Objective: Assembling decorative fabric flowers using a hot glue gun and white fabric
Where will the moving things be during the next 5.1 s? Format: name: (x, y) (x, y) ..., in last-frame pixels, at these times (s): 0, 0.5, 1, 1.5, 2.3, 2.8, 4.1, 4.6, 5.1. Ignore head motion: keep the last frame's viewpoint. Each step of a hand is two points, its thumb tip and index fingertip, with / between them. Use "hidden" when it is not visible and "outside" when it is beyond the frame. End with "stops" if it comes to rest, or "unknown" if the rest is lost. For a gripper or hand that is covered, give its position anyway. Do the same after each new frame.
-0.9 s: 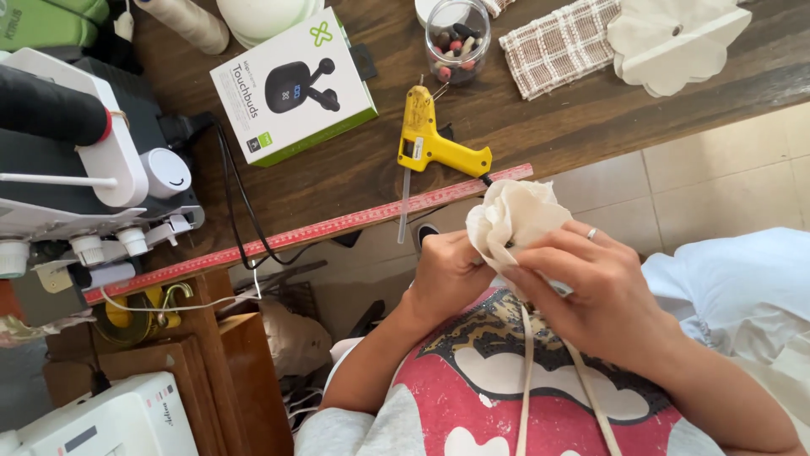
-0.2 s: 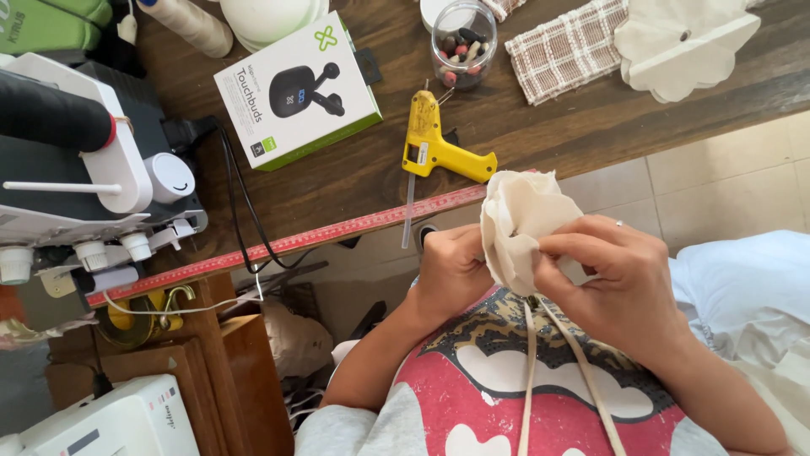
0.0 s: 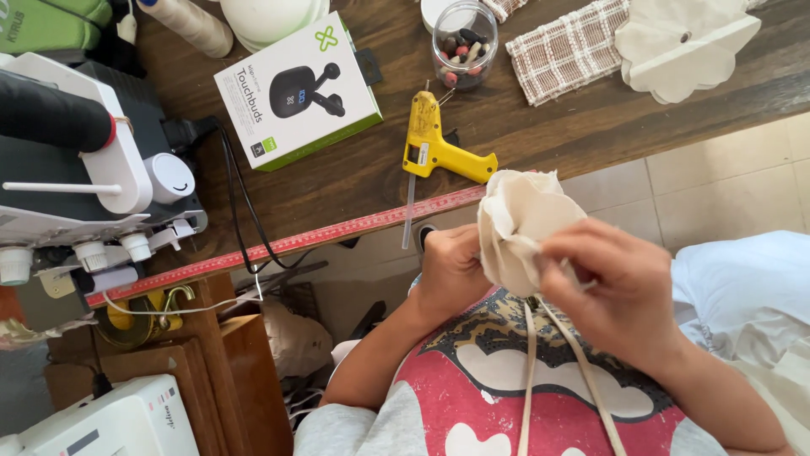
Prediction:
white layered fabric flower: (523, 229) (526, 229) (526, 238) (541, 253) (534, 290) (530, 293) (541, 257) (552, 252) (576, 247)
left hand: (510, 246)/(493, 256) (514, 251)/(486, 263) (510, 251)/(492, 265) (518, 264)/(503, 269) (523, 295)/(528, 286) (521, 291)/(510, 291) (526, 268)/(510, 270) (528, 256)/(501, 268) (567, 251)/(584, 232)
right hand: (536, 256)/(538, 260) (565, 268)/(543, 265) (578, 289)/(577, 270) (562, 250)/(575, 210) (555, 281)/(566, 265) (578, 275)/(573, 256) (540, 263)/(548, 260) (532, 262)/(534, 259) (559, 255)/(558, 254)

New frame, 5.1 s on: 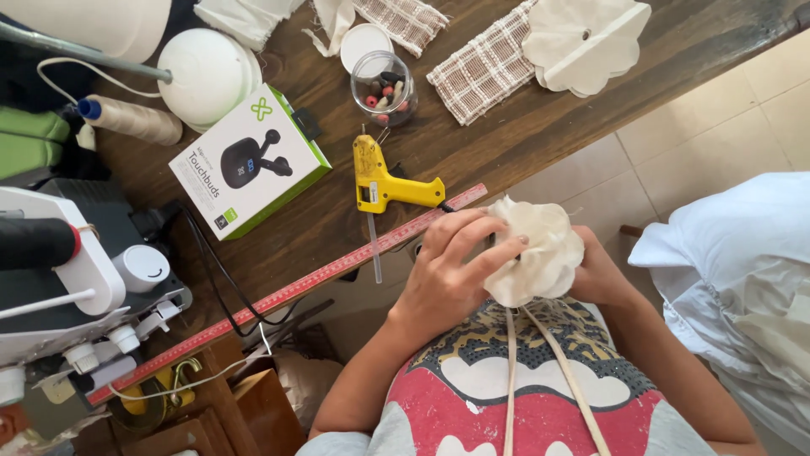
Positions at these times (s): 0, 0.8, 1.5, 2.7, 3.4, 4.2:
white layered fabric flower: (533, 251) (491, 202) (544, 116) (519, 132) (526, 126) (528, 121)
yellow hot glue gun: (378, 180) (378, 180) (378, 180) (369, 186) (626, 179) (604, 158)
left hand: (515, 261)/(524, 241) (500, 221)/(495, 230) (551, 152)/(512, 108) (374, 229)/(357, 226) (527, 155)/(500, 112) (524, 142)/(512, 124)
right hand: (521, 260)/(520, 259) (508, 228)/(518, 223) (561, 119)/(564, 141) (396, 225)/(387, 171) (615, 186)/(595, 188) (580, 169)/(584, 179)

